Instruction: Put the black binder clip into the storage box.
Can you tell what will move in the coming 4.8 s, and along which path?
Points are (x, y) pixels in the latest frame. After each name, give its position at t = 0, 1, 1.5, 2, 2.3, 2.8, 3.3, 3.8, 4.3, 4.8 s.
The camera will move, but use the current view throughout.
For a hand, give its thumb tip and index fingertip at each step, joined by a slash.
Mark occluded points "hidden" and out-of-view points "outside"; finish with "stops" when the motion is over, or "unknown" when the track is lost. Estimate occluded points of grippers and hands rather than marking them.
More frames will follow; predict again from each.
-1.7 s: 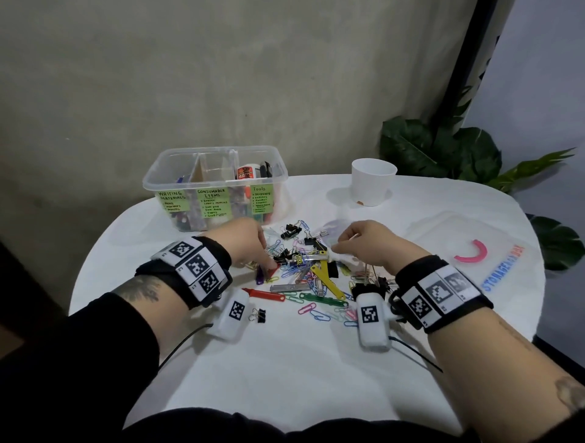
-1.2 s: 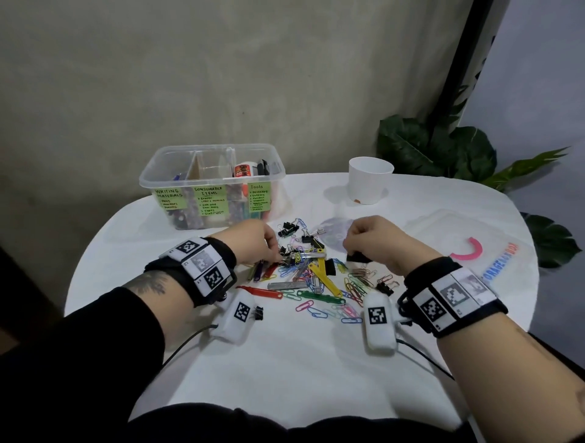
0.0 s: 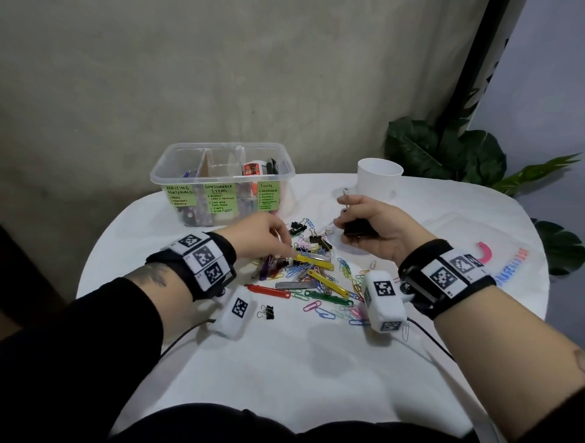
bunch of black binder clips: (360, 228) (336, 214) (326, 208) (338, 206) (338, 206) (338, 207) (338, 207) (315, 236) (317, 227) (319, 218)
small black binder clip: (297, 228) (304, 214) (308, 207) (306, 206) (306, 206) (314, 205) (323, 205) hidden hidden hidden
left hand: (299, 251)/(289, 247) (295, 230)/(281, 229) (288, 200)/(285, 214) (305, 225)/(295, 224) (301, 230)/(295, 231) (279, 213)/(275, 216) (285, 205)/(276, 223) (277, 217)/(285, 221) (283, 238)/(273, 232) (268, 214)/(272, 223)
right hand: (339, 221)/(340, 203) (304, 226)/(304, 219) (311, 205)/(322, 198) (320, 187)/(328, 190) (331, 205)/(336, 198) (315, 215)/(314, 205) (326, 199)/(330, 196) (297, 232)/(310, 220) (301, 247)/(310, 231) (303, 224)/(311, 217)

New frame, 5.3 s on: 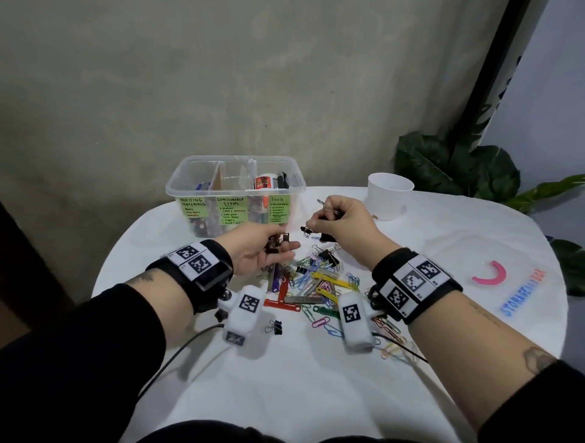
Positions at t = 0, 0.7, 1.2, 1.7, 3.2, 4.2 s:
bunch of black binder clips: (331, 224) (242, 175) (227, 166) (231, 178) hidden hidden
left hand: (284, 230)/(288, 233) (246, 168)/(260, 160) (223, 154)/(237, 156) (237, 168)/(246, 176) (271, 264)/(258, 260) (309, 266)/(300, 262)
right hand: (311, 225)/(332, 221) (233, 160)/(231, 161) (224, 169)/(222, 153) (231, 181)/(228, 175) (277, 238)/(276, 240) (309, 260)/(310, 257)

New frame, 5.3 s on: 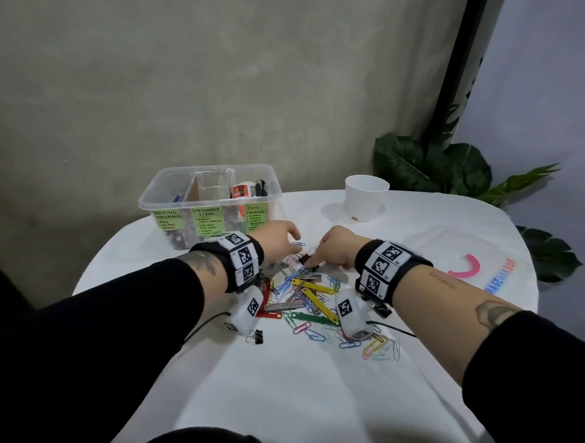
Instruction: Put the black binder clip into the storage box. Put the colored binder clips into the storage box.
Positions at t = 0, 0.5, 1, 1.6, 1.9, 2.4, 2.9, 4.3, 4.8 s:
handful of black binder clips: hidden hidden (409, 269) (437, 307) (360, 263) (256, 202) hidden hidden hidden
purple paper fastener: (256, 288) (256, 288) (256, 288) (256, 288) (256, 288) (256, 288) (256, 288) (254, 283) (256, 276)
left hand: (303, 246)/(298, 241) (301, 234)/(296, 249) (340, 245)/(335, 256) (401, 296)/(377, 304) (359, 249)/(378, 258) (264, 177)/(269, 176) (223, 184)/(220, 195) (254, 272)/(254, 269) (247, 260)/(240, 264)
right hand: (304, 267)/(324, 262) (323, 250)/(332, 254) (385, 253)/(403, 261) (418, 291)/(417, 291) (378, 221)/(390, 247) (242, 170)/(246, 177) (250, 200)/(255, 207) (287, 306)/(283, 299) (304, 270)/(304, 264)

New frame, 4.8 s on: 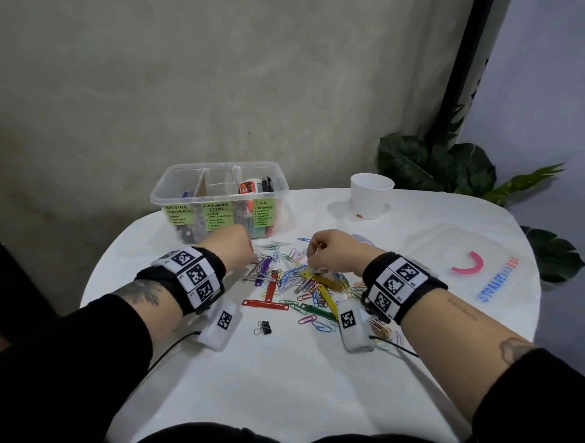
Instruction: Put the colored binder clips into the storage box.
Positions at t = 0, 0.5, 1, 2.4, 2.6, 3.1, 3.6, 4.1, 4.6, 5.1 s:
purple paper fastener: (263, 270) (275, 262) (291, 252) hidden (297, 283) (299, 267) (308, 263) (307, 265) (295, 264) (285, 263)
yellow paper fastener: (324, 280) (336, 279) (344, 280) (340, 307) stops
silver metal fastener strips: hidden (313, 257) (329, 268) (347, 267) (325, 277) (335, 302) (332, 302) (334, 306) (331, 306) (335, 301)
left hand: (255, 254)/(248, 258) (271, 267)/(264, 270) (282, 246)/(288, 244) (321, 279)/(315, 249) (301, 272)/(310, 246) (301, 257)/(306, 251) (309, 250)/(311, 247) (311, 252)/(316, 248) (315, 259)/(315, 254) (289, 236)/(297, 250)
right hand: (311, 264)/(311, 259) (314, 263)/(323, 269) (331, 248)/(324, 247) (342, 247)/(344, 249) (317, 259)/(324, 261) (323, 256)/(321, 258) (325, 251)/(324, 259) (320, 261)/(317, 262) (322, 256)/(321, 261) (325, 252)/(328, 258)

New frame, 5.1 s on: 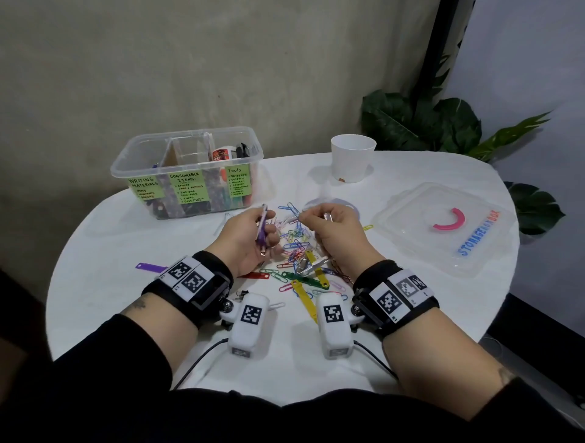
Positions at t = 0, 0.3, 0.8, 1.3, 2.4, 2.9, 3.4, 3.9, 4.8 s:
purple paper fastener: (261, 230) (264, 227) (268, 221) (273, 215) (286, 220) (288, 271) (264, 228) (255, 229) hidden
yellow paper fastener: (305, 301) (305, 301) (305, 301) (305, 301) (305, 301) (305, 301) (305, 301) (305, 300) (317, 269)
yellow paper fastener: (317, 269) (317, 269) (317, 269) (317, 269) (322, 275) (323, 253) (324, 228) (308, 236) hidden
green paper fastener: (303, 279) (303, 279) (303, 279) (303, 279) (303, 279) (303, 279) (303, 279) (303, 279) (290, 251)
silver metal fastener strips: (315, 265) (311, 264) (309, 207) (278, 215) (288, 219) (290, 271) (266, 224) (259, 226) (250, 231)
left hand: (265, 203)/(273, 216) (312, 209)/(304, 233) (317, 215)/(302, 236) (275, 171)/(293, 202) (315, 247)/(300, 239) (283, 309)/(288, 293) (267, 221)/(271, 222) (264, 203)/(266, 211) (258, 256)/(245, 238)
right hand: (302, 216)/(305, 222) (305, 207)/(301, 216) (313, 191)/(305, 184) (288, 215)/(291, 220) (310, 267)/(318, 260) (297, 263)/(312, 251) (294, 232)/(314, 223) (289, 274)/(311, 261) (290, 242)/(299, 252)

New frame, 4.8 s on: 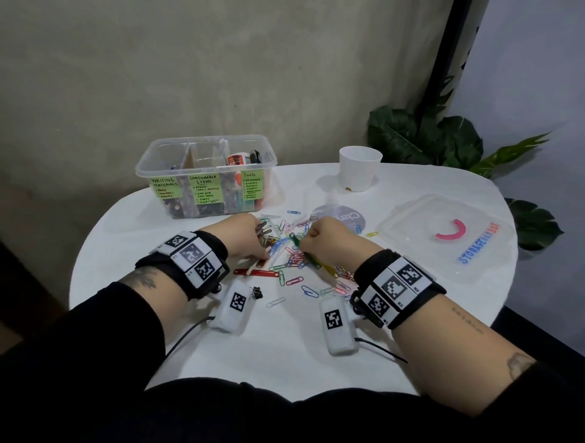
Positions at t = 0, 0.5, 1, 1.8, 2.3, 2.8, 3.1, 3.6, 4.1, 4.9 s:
yellow paper fastener: (327, 269) hidden hidden (326, 243) (315, 228) (305, 216) (300, 209) hidden hidden hidden
green paper fastener: (303, 250) hidden hidden (298, 221) (298, 204) (286, 199) (280, 197) hidden hidden hidden
red paper fastener: (257, 272) (257, 272) (257, 272) (257, 272) (257, 272) (256, 273) (258, 268) (232, 221) hidden hidden
red paper fastener: hidden (265, 255) (259, 242) (250, 221) (255, 232) (260, 253) (249, 246) (232, 220) hidden hidden
silver metal fastener strips: (262, 232) hidden hidden hidden (256, 235) (261, 254) (249, 247) hidden hidden hidden
left hand: (269, 257)/(257, 239) (259, 229)/(260, 235) (272, 254)/(254, 247) (250, 221)/(249, 228) (275, 260)/(265, 252) (261, 282)/(258, 272) (257, 275)/(252, 263) (239, 205)/(241, 215) (239, 209)/(228, 220) (225, 212)/(217, 223)
right hand: (301, 244)/(309, 254) (285, 205)/(305, 217) (280, 256)/(283, 245) (292, 227)/(303, 229) (299, 207)/(288, 207) (290, 237)/(285, 231) (274, 196)/(279, 201) (265, 215)/(264, 209) (278, 203)/(285, 210) (249, 211)/(252, 214)

